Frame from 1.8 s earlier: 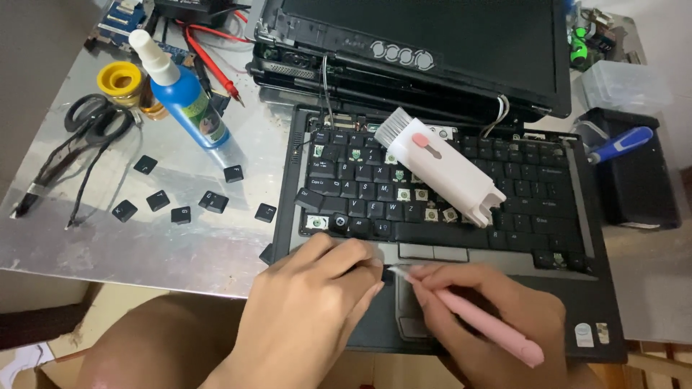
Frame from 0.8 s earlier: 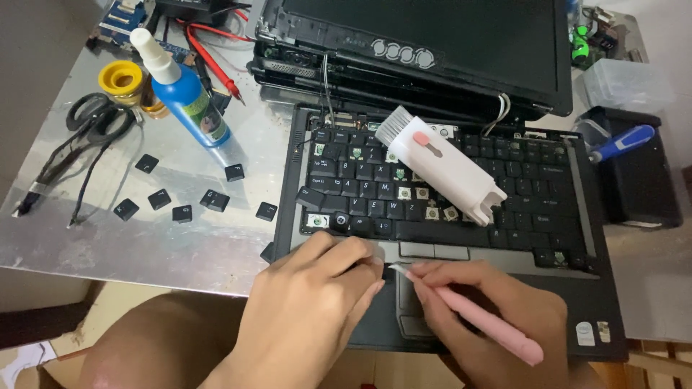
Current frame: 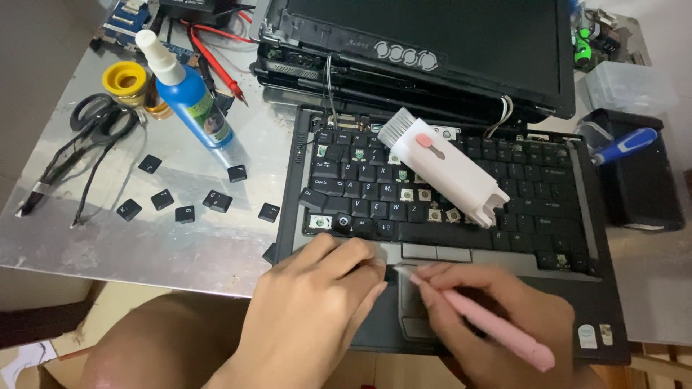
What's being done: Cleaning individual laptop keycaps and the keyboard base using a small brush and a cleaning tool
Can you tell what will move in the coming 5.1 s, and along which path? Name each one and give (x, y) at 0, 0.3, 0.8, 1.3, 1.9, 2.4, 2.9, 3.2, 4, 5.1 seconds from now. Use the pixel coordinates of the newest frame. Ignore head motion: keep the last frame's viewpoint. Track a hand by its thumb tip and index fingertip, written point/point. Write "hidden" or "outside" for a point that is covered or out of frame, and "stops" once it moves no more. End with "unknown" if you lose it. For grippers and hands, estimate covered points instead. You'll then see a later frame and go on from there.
pink cleaning pen: (482, 319) (478, 319) (465, 324) (470, 322) (481, 316) (466, 320) (480, 319) (479, 318) (469, 315) (486, 286)
right hand: (421, 290)/(424, 278) (420, 288)/(424, 275) (415, 297)/(414, 282) (414, 296)/(414, 283) (421, 285)/(424, 274) (412, 294)/(413, 284) (423, 291)/(422, 279) (421, 286)/(423, 276) (416, 291)/(418, 281) (433, 271)/(436, 268)

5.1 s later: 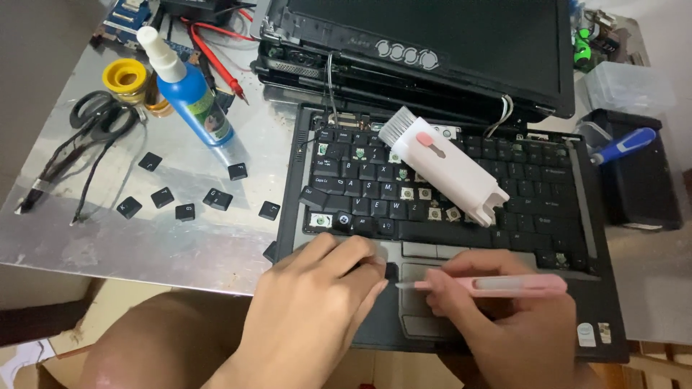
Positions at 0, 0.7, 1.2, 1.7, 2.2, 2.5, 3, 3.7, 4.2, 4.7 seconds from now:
pink cleaning pen: (487, 286) (481, 281) (483, 282) (482, 276) (465, 332) (467, 337) (468, 318) (466, 308) (471, 303) (468, 297)
right hand: (433, 272)/(436, 269) (426, 281)/(418, 272) (424, 269)/(428, 271) (429, 258)/(433, 271) (415, 323)/(407, 308) (419, 348)/(419, 316) (460, 291)/(422, 289) (408, 262)/(450, 278) (429, 290)/(417, 317) (431, 291)/(413, 307)

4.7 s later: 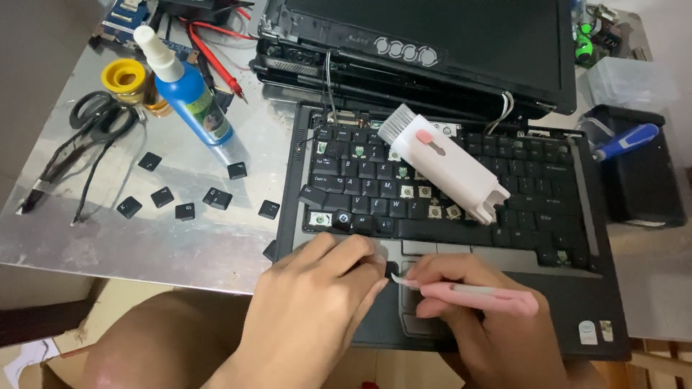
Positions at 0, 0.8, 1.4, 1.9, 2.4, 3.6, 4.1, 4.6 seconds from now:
right hand: (431, 290)/(414, 306) (433, 291)/(419, 312) (448, 290)/(428, 299) (427, 290)/(422, 296) (424, 297)/(415, 298) (424, 292)/(416, 292) (420, 290)/(415, 290) (421, 299)/(411, 294)

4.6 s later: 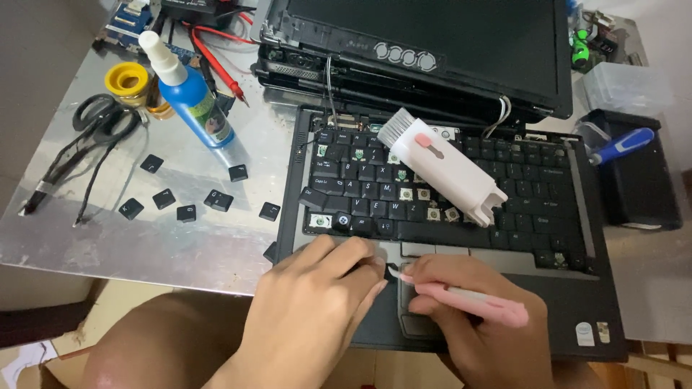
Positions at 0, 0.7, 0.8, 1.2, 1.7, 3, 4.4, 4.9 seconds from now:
pink cleaning pen: (462, 299) (469, 294) (471, 296) (467, 293) (468, 293) (467, 291) (410, 301) (517, 287)
right hand: (421, 299)/(411, 293) (420, 294)/(411, 293) (422, 293)/(414, 295) (420, 291)/(410, 292) (421, 288)/(410, 282) (421, 291)/(411, 292) (413, 285)/(391, 275) (471, 272)/(448, 253)

